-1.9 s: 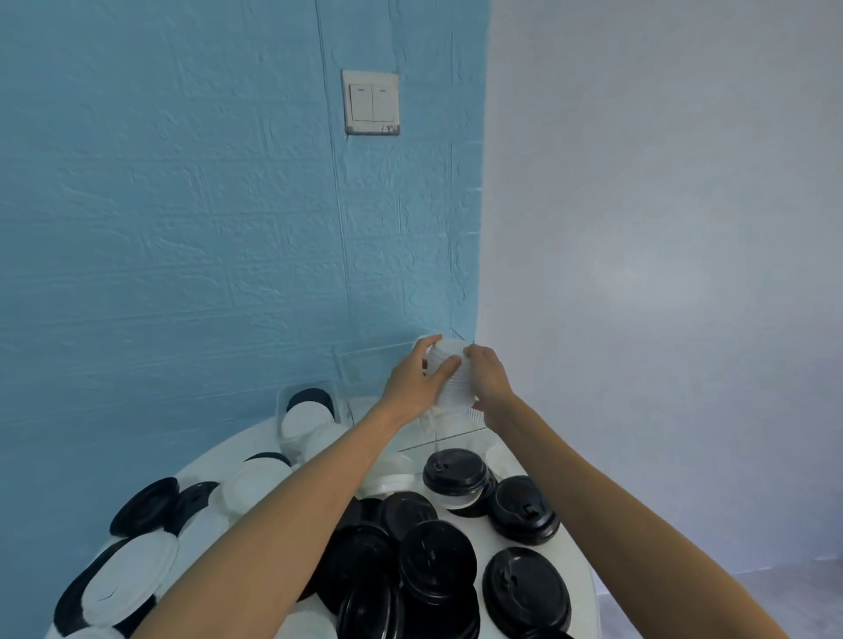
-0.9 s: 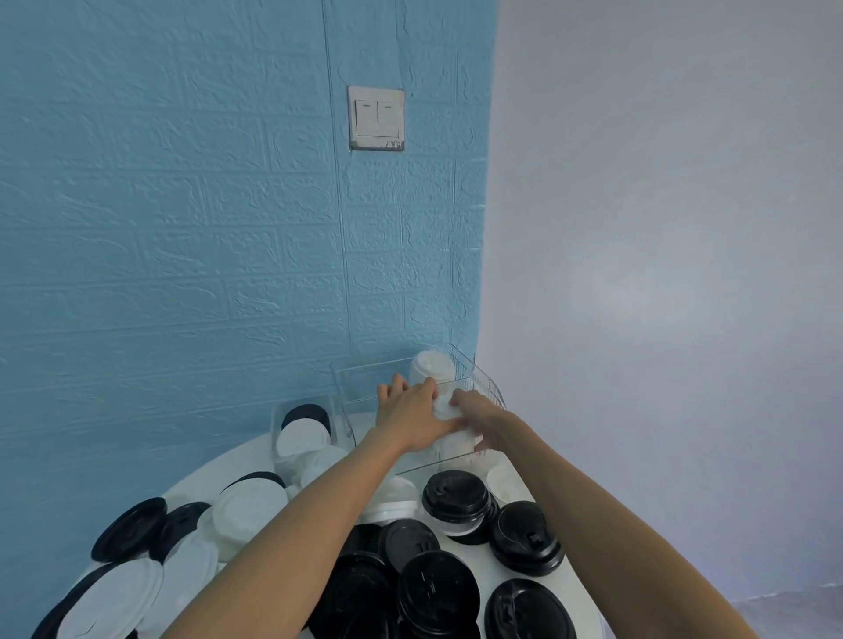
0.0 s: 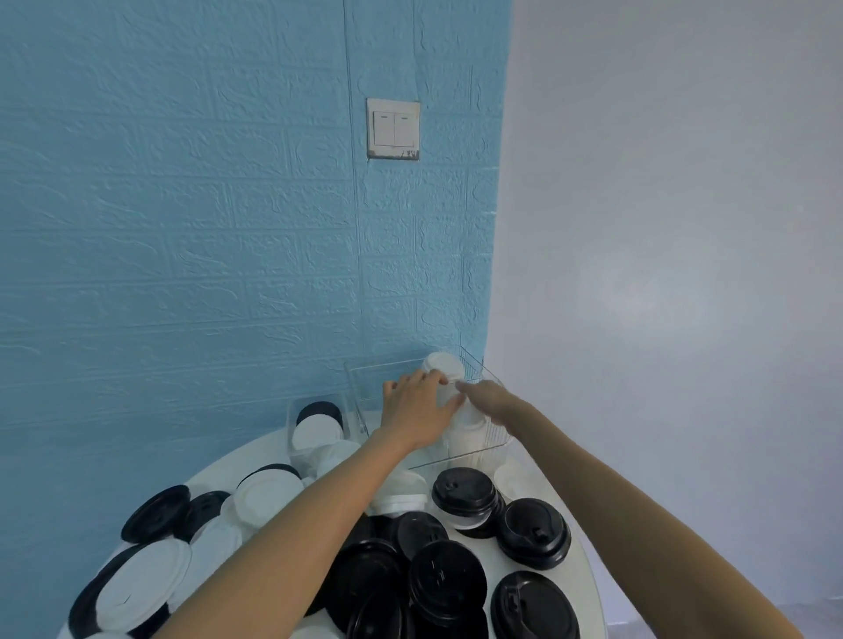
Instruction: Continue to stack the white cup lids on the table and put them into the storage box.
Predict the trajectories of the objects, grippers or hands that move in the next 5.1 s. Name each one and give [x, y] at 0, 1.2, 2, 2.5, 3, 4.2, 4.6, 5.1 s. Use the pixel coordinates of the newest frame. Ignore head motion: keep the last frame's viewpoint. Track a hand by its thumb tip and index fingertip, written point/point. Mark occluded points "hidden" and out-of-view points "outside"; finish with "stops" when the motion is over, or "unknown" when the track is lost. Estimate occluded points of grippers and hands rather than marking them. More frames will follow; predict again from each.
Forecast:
stack of white cup lids: [466, 419] [455, 436] stops
stack of white cup lids: hidden outside outside outside outside outside outside [128, 623]
white cup lid: [141, 582] [141, 582] [138, 582] [159, 564] [124, 595] hidden hidden hidden
white cup lid: [211, 553] [211, 553] [211, 553] [211, 553] [211, 553] [211, 553] [210, 572] [130, 608]
left hand: [465, 391]/[445, 381] outside/[77, 616] outside/[77, 638] outside/[86, 637] outside/[91, 596] outside/[87, 601] outside/[64, 623] outside/[101, 537]
right hand: [459, 382]/[473, 391] [174, 624]/[200, 542] [103, 638]/[124, 538] [134, 592]/[152, 508] outside/[113, 540] [168, 564]/[184, 509] outside/[196, 538] outside/[96, 596]

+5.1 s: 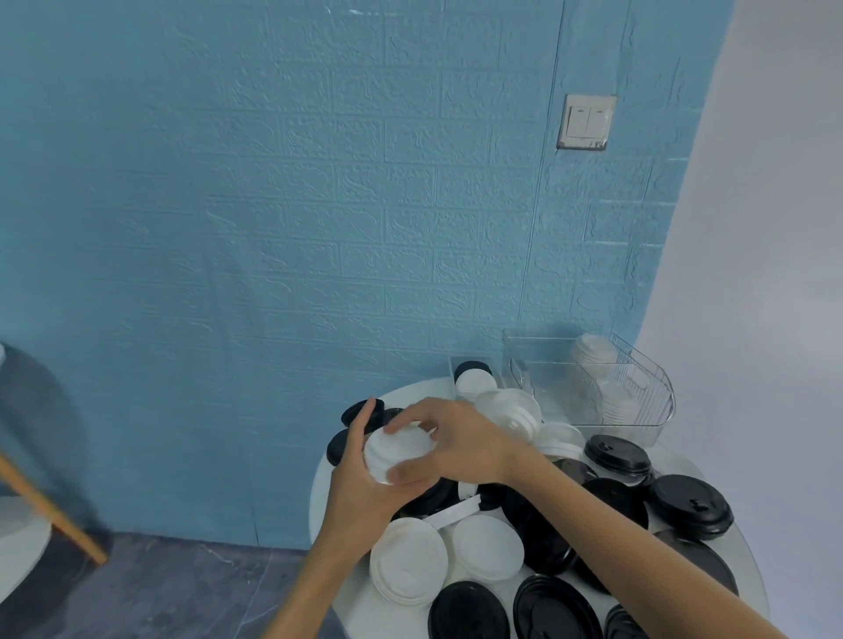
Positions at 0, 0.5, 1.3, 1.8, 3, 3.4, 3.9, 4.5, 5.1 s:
stack of white cup lids: [395, 458] [410, 450] [408, 454] [422, 446] [436, 436] [415, 441] [398, 447] [426, 444] [411, 447]
white cup lid: [468, 489] [468, 489] [475, 408] [431, 437] hidden hidden hidden hidden hidden
white cup lid: [453, 513] [453, 513] [453, 513] [453, 513] [453, 513] [453, 513] [458, 500] [428, 432] hidden
left hand: [431, 484]/[382, 400] [455, 486]/[412, 404] [449, 477]/[412, 419] [476, 476]/[407, 389] [483, 469]/[438, 402] [458, 467]/[418, 412] [433, 468]/[403, 419] [473, 471]/[423, 403] [457, 471]/[413, 418]
right hand: [387, 474]/[384, 433] [401, 475]/[394, 434] [448, 439]/[469, 389] [407, 464]/[412, 413] [418, 441]/[407, 432] [450, 439]/[451, 423] [477, 498]/[479, 493] [434, 425]/[434, 416] [425, 435]/[430, 418]

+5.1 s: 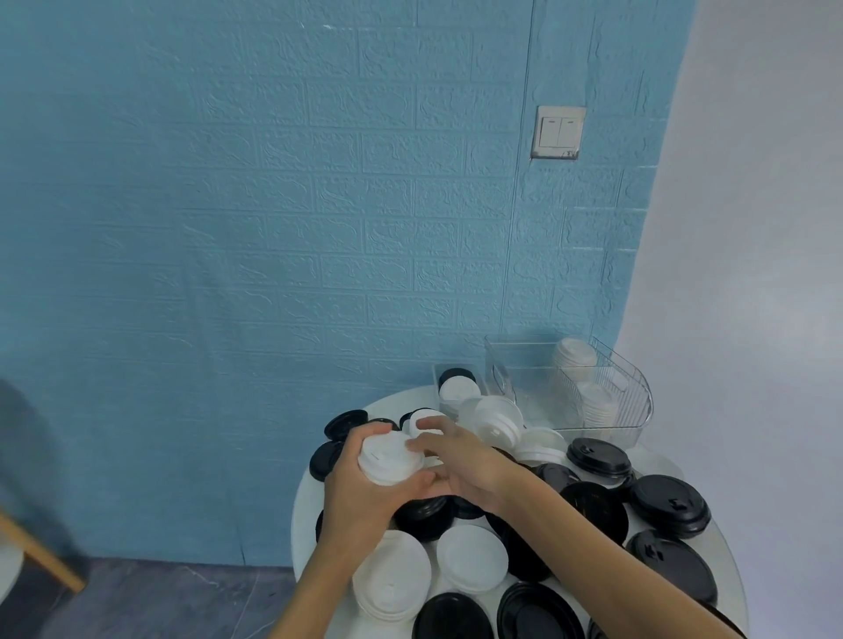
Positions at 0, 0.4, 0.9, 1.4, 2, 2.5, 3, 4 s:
stack of white cup lids: [391, 458] [349, 446] [354, 449] [384, 458] [410, 467] [418, 457] [428, 442] [443, 450]
few nested white cup lids: [391, 574] [386, 573] [413, 537] [452, 436] [446, 431] [434, 412] [429, 423] hidden
left hand: [436, 481]/[393, 429] [388, 459]/[348, 420] [393, 465]/[355, 425] [427, 483]/[389, 431] [451, 496]/[415, 439] [468, 480]/[420, 418] [476, 466]/[425, 406] [460, 432]/[444, 405]
right hand: [405, 445]/[411, 428] [363, 624]/[371, 513] [399, 584]/[394, 497] [437, 436]/[448, 396] [421, 448]/[418, 397] [419, 407]/[446, 387] [421, 430]/[432, 400] [427, 425]/[423, 415]

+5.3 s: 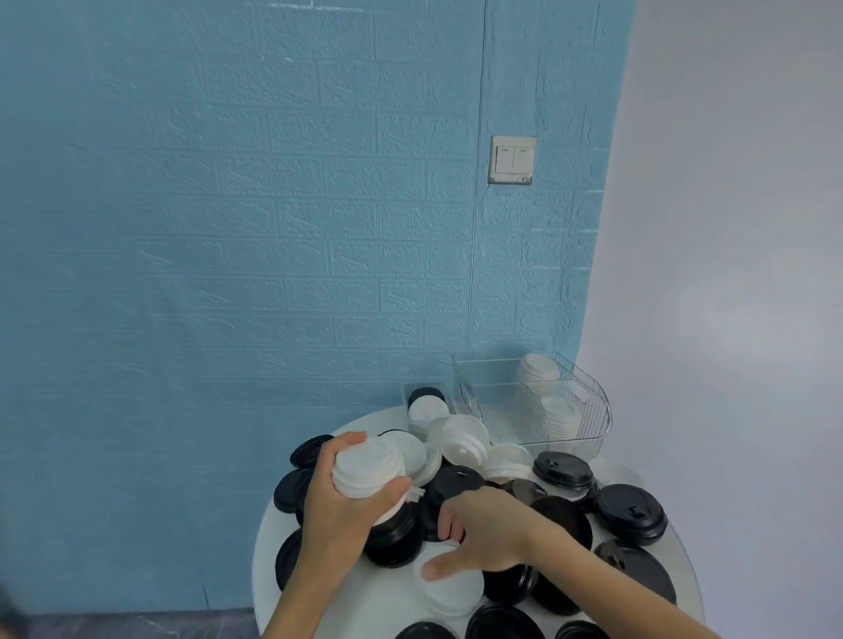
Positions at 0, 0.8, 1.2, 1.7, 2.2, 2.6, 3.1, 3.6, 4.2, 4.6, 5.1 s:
stack of white cup lids: [369, 476] [365, 484] [384, 476] [394, 479] [379, 481] [380, 478] [386, 479] [386, 484] [386, 482] [392, 482] [400, 479]
white cup lid: [449, 581] [435, 506] [427, 426] [394, 461] hidden hidden hidden hidden hidden hidden hidden
few nested white cup lids: [462, 440] [462, 440] [462, 440] [462, 440] [452, 434] [451, 436] [460, 441] [459, 447] [461, 454] [454, 420] [414, 433]
left hand: [414, 491]/[371, 440] [409, 506]/[368, 448] [429, 501]/[379, 425] [444, 507]/[392, 437] [423, 503]/[373, 444] [422, 502]/[375, 440] [431, 501]/[381, 442] [433, 506]/[382, 446] [430, 506]/[383, 446] [433, 507]/[389, 449] [442, 499]/[397, 442]
right hand: [421, 579]/[446, 547] [424, 516]/[434, 514] [415, 406]/[418, 390] [386, 445]/[388, 435] [435, 421]/[447, 388] [448, 453]/[450, 415] [466, 427]/[460, 414] [448, 455]/[455, 432] [462, 456]/[462, 436] [446, 419]/[456, 390] [407, 416]/[403, 408]

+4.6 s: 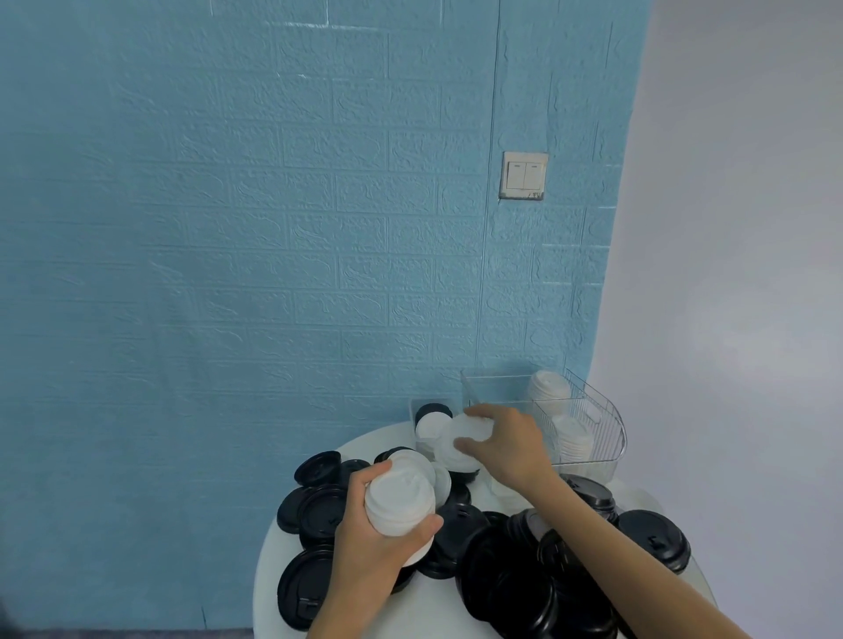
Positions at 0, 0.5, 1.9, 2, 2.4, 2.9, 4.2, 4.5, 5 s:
stack of white cup lids: [400, 505] [409, 503] [416, 511] [412, 511] [412, 509] [414, 505] [425, 474] [438, 487] [430, 482]
few nested white cup lids: [465, 441] [424, 455] [415, 430] [416, 434] [416, 463] [421, 467] [427, 454] [442, 475] hidden
left hand: [443, 532]/[397, 471] [452, 524]/[406, 463] [461, 538]/[414, 472] [456, 531]/[408, 466] [460, 532]/[391, 444] [456, 524]/[409, 450] [462, 478]/[422, 425] [479, 500]/[427, 436] [477, 488]/[418, 435]
right hand: [456, 439]/[467, 408] [417, 436]/[412, 427] [386, 446]/[409, 405] [387, 452]/[418, 410] [394, 477]/[398, 447] [409, 493]/[406, 460] [387, 469]/[397, 399] [394, 476]/[399, 401] [406, 424]/[411, 428]

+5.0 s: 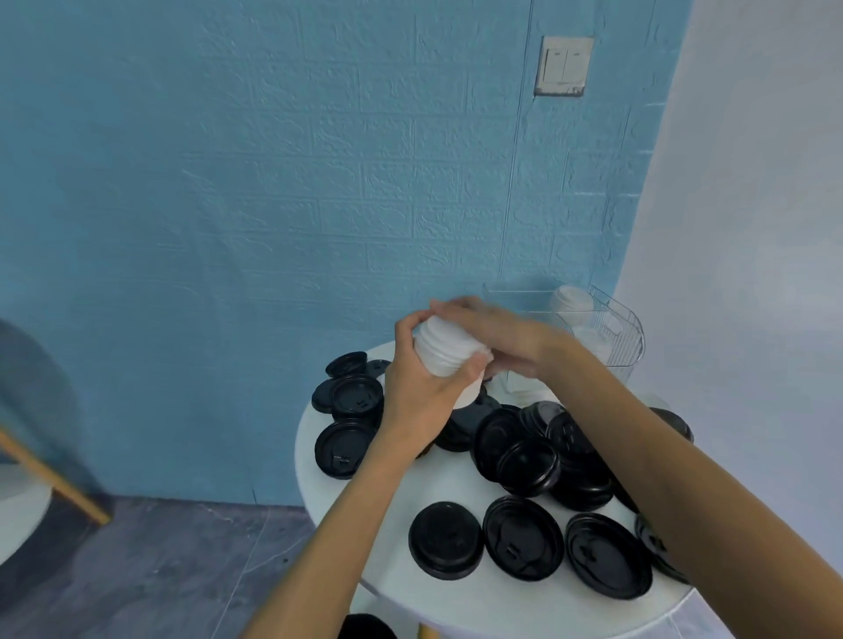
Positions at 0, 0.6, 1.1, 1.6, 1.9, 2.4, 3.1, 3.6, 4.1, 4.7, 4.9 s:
stack of white cup lids: [449, 357] [458, 362] [436, 384] [439, 391] [446, 392] [455, 387] [447, 381] [448, 376] [446, 381] [451, 373] [450, 374]
white cup lid: hidden hidden [537, 381] [527, 386] [522, 366] [467, 350] hidden hidden hidden hidden hidden
white cup lid: hidden hidden hidden hidden hidden hidden [510, 392] [510, 393] [478, 328] [461, 328] [456, 334]
left hand: [492, 357]/[439, 315] [496, 370]/[459, 327] [468, 387]/[433, 351] [475, 395]/[436, 356] [479, 399]/[442, 357] [490, 396]/[428, 332] [478, 382]/[439, 345] [480, 382]/[442, 340] [479, 387]/[441, 347] [486, 371]/[438, 328] [489, 370]/[439, 329]
right hand: [428, 304]/[433, 315] [442, 331]/[455, 317] [539, 348]/[540, 348] [555, 394]/[529, 385] [541, 380]/[530, 358] [477, 350]/[468, 347] [480, 358]/[489, 357] [474, 394]/[488, 369] [465, 326]/[457, 310] [438, 342]/[440, 323] [440, 351]/[437, 331]

